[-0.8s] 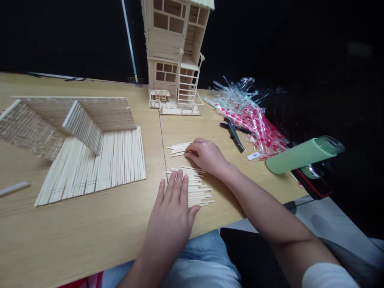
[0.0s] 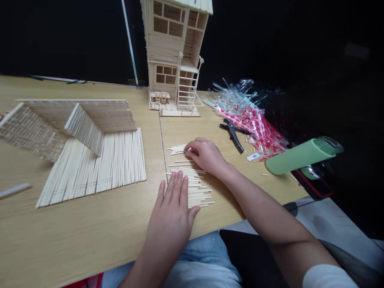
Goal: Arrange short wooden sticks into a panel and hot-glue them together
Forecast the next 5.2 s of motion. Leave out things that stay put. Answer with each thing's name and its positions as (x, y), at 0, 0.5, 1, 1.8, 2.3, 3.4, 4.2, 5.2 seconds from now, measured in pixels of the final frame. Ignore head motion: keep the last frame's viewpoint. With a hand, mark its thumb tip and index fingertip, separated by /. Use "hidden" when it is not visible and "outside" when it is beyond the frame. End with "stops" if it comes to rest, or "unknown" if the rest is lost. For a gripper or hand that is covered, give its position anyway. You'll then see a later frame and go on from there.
left hand: (194, 203)/(187, 178) (193, 203)/(186, 179) (198, 203)/(187, 178) (195, 227)/(186, 197) (192, 214)/(195, 209) (191, 214)/(194, 212) (190, 216)/(196, 214) (187, 217)/(193, 214)
right hand: (188, 152)/(185, 152) (186, 166)/(185, 165) (190, 169)/(190, 167) (202, 180)/(200, 180) (203, 206)/(201, 205) (202, 196)/(199, 197) (200, 195)/(198, 196) (196, 187)/(193, 188)

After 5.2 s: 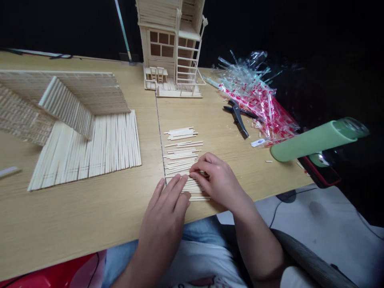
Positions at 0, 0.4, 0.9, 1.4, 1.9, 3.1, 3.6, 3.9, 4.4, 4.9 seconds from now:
small bunch of short wooden sticks: (181, 134) (181, 134) (181, 134) (181, 134) (181, 134) (181, 134) (181, 134) (176, 136) (175, 134) (193, 114)
left hand: (183, 203)/(190, 199) (184, 201)/(189, 198) (183, 202)/(188, 198) (185, 200)/(187, 198) (186, 199)/(186, 195) (187, 200)/(186, 192) (190, 200)/(185, 190) (206, 195)/(193, 166) (203, 190)/(194, 164) (202, 185)/(198, 157)
right hand: (193, 173)/(190, 174) (191, 168)/(187, 169) (191, 170)/(187, 171) (189, 171)/(187, 172) (187, 163)/(185, 166) (186, 155)/(184, 156) (184, 162)/(183, 160) (181, 145)/(174, 133) (173, 140)/(165, 129) (197, 117)/(194, 117)

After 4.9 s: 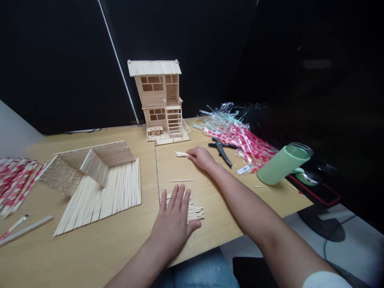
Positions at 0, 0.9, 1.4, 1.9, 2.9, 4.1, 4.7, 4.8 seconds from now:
large batch of short wooden sticks: (186, 208) (180, 186) (181, 187) (177, 204) (172, 210) (180, 185) (182, 190) (182, 191)
small bunch of short wooden sticks: (185, 154) (204, 150) stops
left hand: (197, 219)/(190, 191) (187, 192)/(176, 170) (189, 196)/(177, 173) (185, 213)/(181, 192) (185, 224)/(182, 202) (190, 187)/(180, 172) (190, 197)/(178, 175) (191, 200)/(179, 176)
right hand: (188, 157)/(186, 156) (180, 167)/(178, 159) (181, 164)/(174, 162) (176, 194)/(169, 182) (143, 186)/(142, 170) (192, 199)/(197, 177) (181, 210)/(192, 184) (182, 211)/(192, 183)

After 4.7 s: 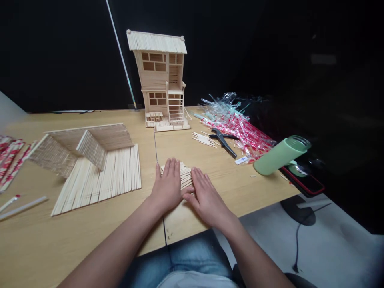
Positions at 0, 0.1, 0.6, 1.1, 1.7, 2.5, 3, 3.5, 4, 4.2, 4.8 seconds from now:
left hand: (189, 183)/(178, 162) (191, 186)/(179, 163) (194, 191)/(185, 166) (186, 179)/(183, 163) (187, 180)/(181, 163) (194, 192)/(188, 168) (197, 195)/(186, 169) (196, 185)/(184, 161) (159, 164)/(164, 156) (160, 162)/(168, 154) (153, 158)/(163, 150)
right hand: (182, 195)/(191, 171) (182, 195)/(192, 170) (196, 202)/(198, 177) (183, 205)/(191, 178) (194, 200)/(189, 179) (185, 207)/(195, 179) (187, 205)/(194, 178) (187, 202)/(194, 173) (199, 160)/(189, 151) (197, 161)/(186, 153) (193, 153)/(181, 150)

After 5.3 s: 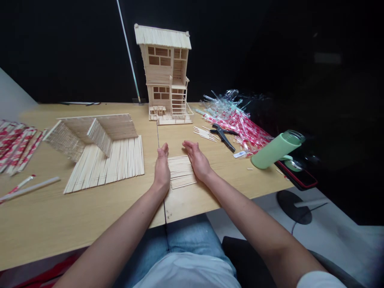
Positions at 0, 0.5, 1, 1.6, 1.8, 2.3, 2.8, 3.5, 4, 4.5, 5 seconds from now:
left hand: (157, 148)/(166, 142) (166, 152)/(167, 144) (179, 188)/(171, 163) (177, 186)/(171, 165) (175, 177)/(171, 159) (180, 157)/(185, 152) (180, 160)/(186, 155) (154, 141)/(166, 138) (156, 142)/(168, 137) (157, 141)/(169, 138) (153, 142)/(167, 139)
right hand: (196, 143)/(183, 141) (180, 179)/(181, 151) (182, 187)/(185, 156) (182, 186)/(185, 156) (182, 187)/(186, 157) (184, 186)/(188, 157) (184, 186)/(189, 156) (208, 158)/(200, 147) (196, 146)/(187, 139) (195, 146)/(185, 142) (195, 149)/(186, 144)

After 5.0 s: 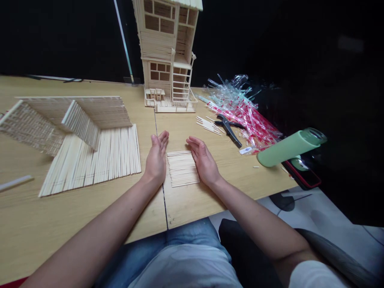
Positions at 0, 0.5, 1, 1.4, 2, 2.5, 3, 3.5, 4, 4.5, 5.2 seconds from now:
left hand: (151, 135)/(167, 130) (153, 136)/(169, 131) (151, 137)/(167, 132) (154, 146)/(167, 138) (156, 146)/(170, 139) (153, 146)/(168, 140) (153, 147)/(168, 141) (154, 153)/(171, 146) (152, 154)/(169, 146) (152, 153)/(170, 146) (155, 156)/(172, 148)
right hand: (202, 145)/(190, 138) (203, 144)/(189, 138) (206, 143)/(193, 140) (206, 150)/(193, 141) (205, 151)/(191, 141) (205, 151)/(191, 141) (207, 153)/(193, 143) (208, 157)/(193, 146) (208, 157)/(193, 147) (209, 157)/(193, 147) (204, 162)/(193, 149)

